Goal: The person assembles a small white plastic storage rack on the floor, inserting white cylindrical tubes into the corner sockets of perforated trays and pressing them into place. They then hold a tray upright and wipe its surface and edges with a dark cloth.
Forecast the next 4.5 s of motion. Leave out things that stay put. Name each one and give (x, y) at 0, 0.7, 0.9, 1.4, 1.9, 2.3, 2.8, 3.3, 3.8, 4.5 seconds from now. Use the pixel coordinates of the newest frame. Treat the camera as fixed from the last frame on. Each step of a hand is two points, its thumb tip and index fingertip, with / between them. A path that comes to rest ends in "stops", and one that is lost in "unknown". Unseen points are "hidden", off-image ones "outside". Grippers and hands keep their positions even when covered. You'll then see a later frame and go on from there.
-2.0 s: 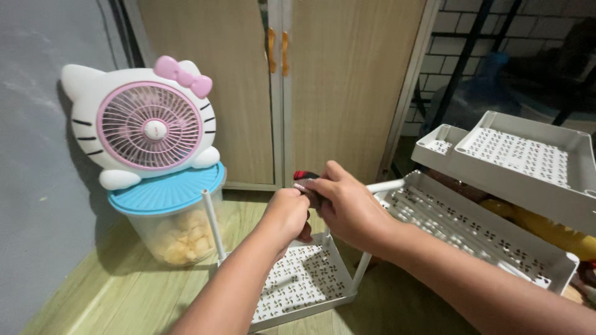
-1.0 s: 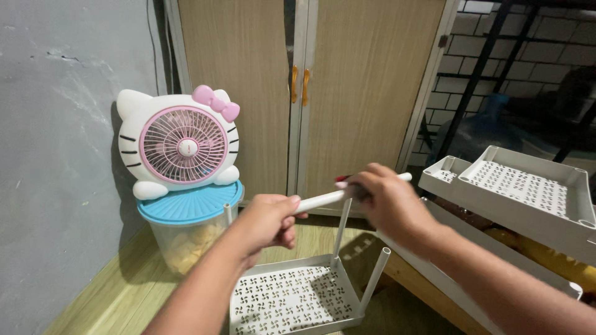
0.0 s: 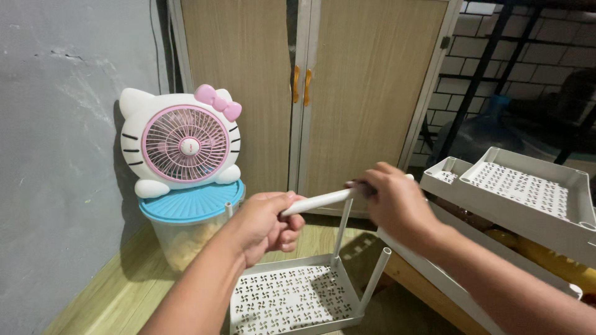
white plastic tube: (339, 195) (333, 196) (373, 197) (332, 194) (327, 189) (312, 196) (306, 174) (276, 168) (311, 207) (316, 214)
small dark grey and red cloth: (361, 188) (371, 182) (316, 210) (378, 192) (377, 187) (330, 198) (366, 198) (338, 205) (355, 182) (351, 197)
left hand: (290, 194)/(304, 205) (284, 196)/(296, 208) (300, 200)/(304, 215) (284, 190)/(294, 191) (282, 191)/(291, 184) (305, 196)/(308, 188) (274, 173)/(267, 166) (285, 175)/(282, 184) (301, 215)/(294, 234) (315, 222)/(303, 237)
right hand: (362, 192)/(357, 188) (373, 184)/(362, 178) (329, 214)/(318, 205) (378, 191)/(369, 182) (380, 191)/(364, 180) (344, 207)/(330, 191) (367, 206)/(358, 192) (339, 202)/(329, 199) (363, 186)/(349, 175) (358, 202)/(345, 188)

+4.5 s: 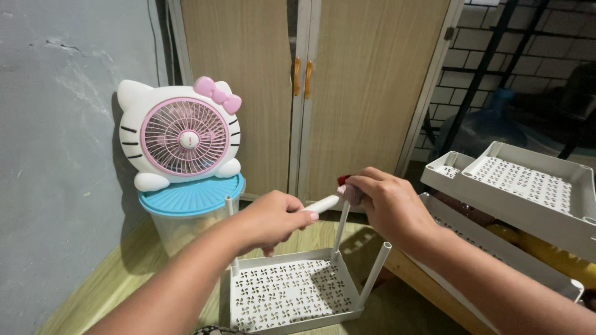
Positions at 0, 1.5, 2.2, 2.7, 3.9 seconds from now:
white plastic tube: (315, 207) (329, 208) (262, 244) (242, 271) (238, 274)
small dark grey and red cloth: (350, 191) (425, 233) stops
white perforated tray with upright tubes: (292, 291) (292, 291) (292, 291) (292, 283) (294, 275)
left hand: (314, 216)/(302, 231) (311, 230)/(311, 225) (263, 231)/(257, 228) (245, 254)/(240, 253) (244, 256)/(238, 256)
right hand: (357, 196)/(345, 182) (361, 178)/(357, 183) (356, 235)/(355, 224) (390, 253)/(383, 256) (386, 257)/(386, 258)

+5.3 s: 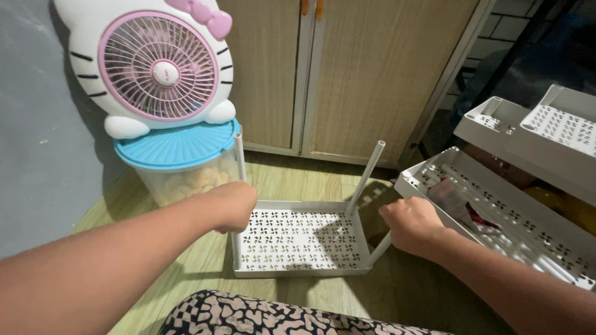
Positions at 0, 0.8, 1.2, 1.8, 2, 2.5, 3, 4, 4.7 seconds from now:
white plastic tube: (237, 240) (234, 244) (234, 244) (234, 246) (234, 243) (233, 249) (233, 248) (232, 242) (217, 244)
white perforated tray with upright tubes: (298, 240) (300, 243) (300, 242) (301, 242) (300, 241) (299, 240) (300, 243) (299, 243) (294, 252)
left hand: (228, 222)/(230, 222) (227, 225)/(230, 218) (233, 226)/(236, 217) (223, 225)/(228, 226) (230, 224)/(233, 218) (226, 229)/(232, 224) (235, 227)/(231, 220) (240, 215)/(235, 212) (217, 214)/(217, 212)
right hand: (397, 228)/(395, 225) (398, 231)/(397, 228) (397, 231)/(397, 227) (397, 233)/(395, 228) (398, 232)/(395, 227) (399, 230)/(397, 225) (399, 232)/(400, 227) (396, 222)/(398, 222) (392, 199)/(393, 203)

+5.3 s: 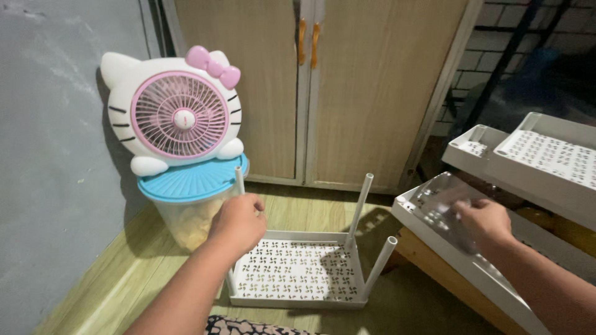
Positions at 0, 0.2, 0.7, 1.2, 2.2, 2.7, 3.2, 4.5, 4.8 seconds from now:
small dark grey and red cloth: (452, 205) (462, 203) (500, 193) (453, 208) (350, 234) (340, 241) (384, 167) (361, 145) (315, 196)
white perforated tray: (551, 153) (551, 153) (571, 161) (502, 105) (274, 67) (274, 46) (286, 52) (309, 39) (335, 44)
left hand: (261, 216)/(260, 209) (276, 213)/(275, 209) (297, 203)/(292, 201) (299, 186)/(299, 184) (308, 185)/(306, 172) (266, 155)/(284, 159) (257, 156)/(257, 157) (265, 130)/(265, 132) (283, 126)/(278, 132)
right hand: (457, 208)/(460, 209) (493, 190)/(480, 187) (543, 167)/(505, 186) (479, 172)/(465, 171) (350, 180)/(328, 186) (338, 195)/(324, 193) (396, 142)/(378, 140) (341, 184)/(340, 175) (323, 190)/(321, 186)

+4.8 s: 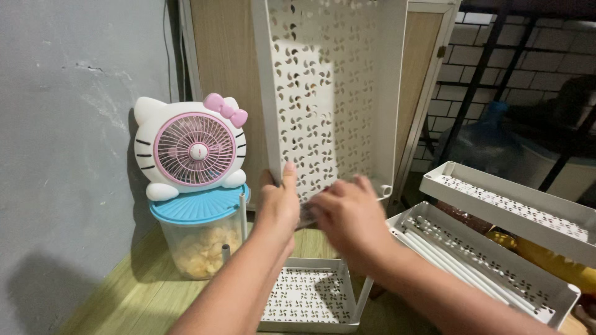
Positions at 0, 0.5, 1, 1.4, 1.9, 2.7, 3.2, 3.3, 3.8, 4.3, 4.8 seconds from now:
small dark grey and red cloth: (312, 212) (316, 205) (324, 198) (334, 188) (333, 188) (306, 202) (318, 196) (305, 201) (302, 204) (318, 193) (325, 193)
white perforated tray: (326, 102) (320, 102) (317, 100) (311, 99) (303, 100) (325, 100) (327, 98) (334, 97) (338, 99) (333, 95) (309, 93)
left hand: (287, 160)/(282, 165) (284, 163)/(283, 181) (288, 164)/(284, 171) (282, 159)/(277, 161) (279, 157)/(273, 160) (292, 156)/(283, 160) (291, 149)/(283, 153) (294, 153)/(288, 160) (292, 148)/(281, 156) (286, 147)/(278, 153) (262, 151)/(257, 156)
right hand: (318, 209)/(316, 207) (320, 208)/(316, 205) (328, 199)/(325, 194) (343, 191)/(338, 186) (336, 190)/(331, 190) (311, 204)/(309, 196) (322, 197)/(323, 191) (307, 207)/(309, 199) (307, 207)/(309, 201) (323, 195)/(319, 185) (332, 192)/(322, 190)

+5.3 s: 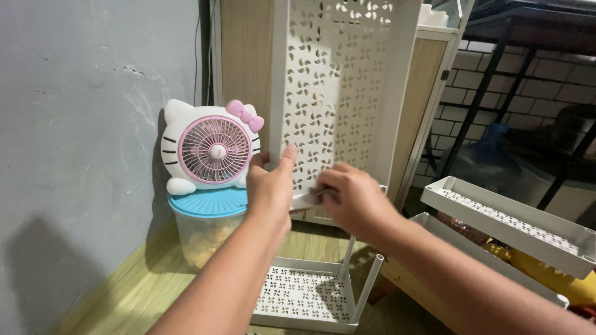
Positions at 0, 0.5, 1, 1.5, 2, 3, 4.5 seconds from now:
small dark grey and red cloth: (321, 195) (314, 172) (307, 192) (317, 186) (333, 182) (324, 193) (312, 200)
white perforated tray: (339, 98) (327, 88) (342, 92) (355, 94) (342, 97) (341, 103) (348, 108)
left hand: (292, 145)/(282, 152) (293, 139)/(281, 139) (305, 150)/(288, 149) (314, 145)/(298, 145) (303, 146)/(289, 147) (298, 150)/(284, 150) (308, 156)/(294, 157)
right hand: (328, 196)/(321, 191) (314, 191)/(306, 180) (307, 191)/(304, 186) (323, 187)/(316, 179) (340, 182)/(334, 179) (330, 194)/(325, 190) (321, 200)/(313, 194)

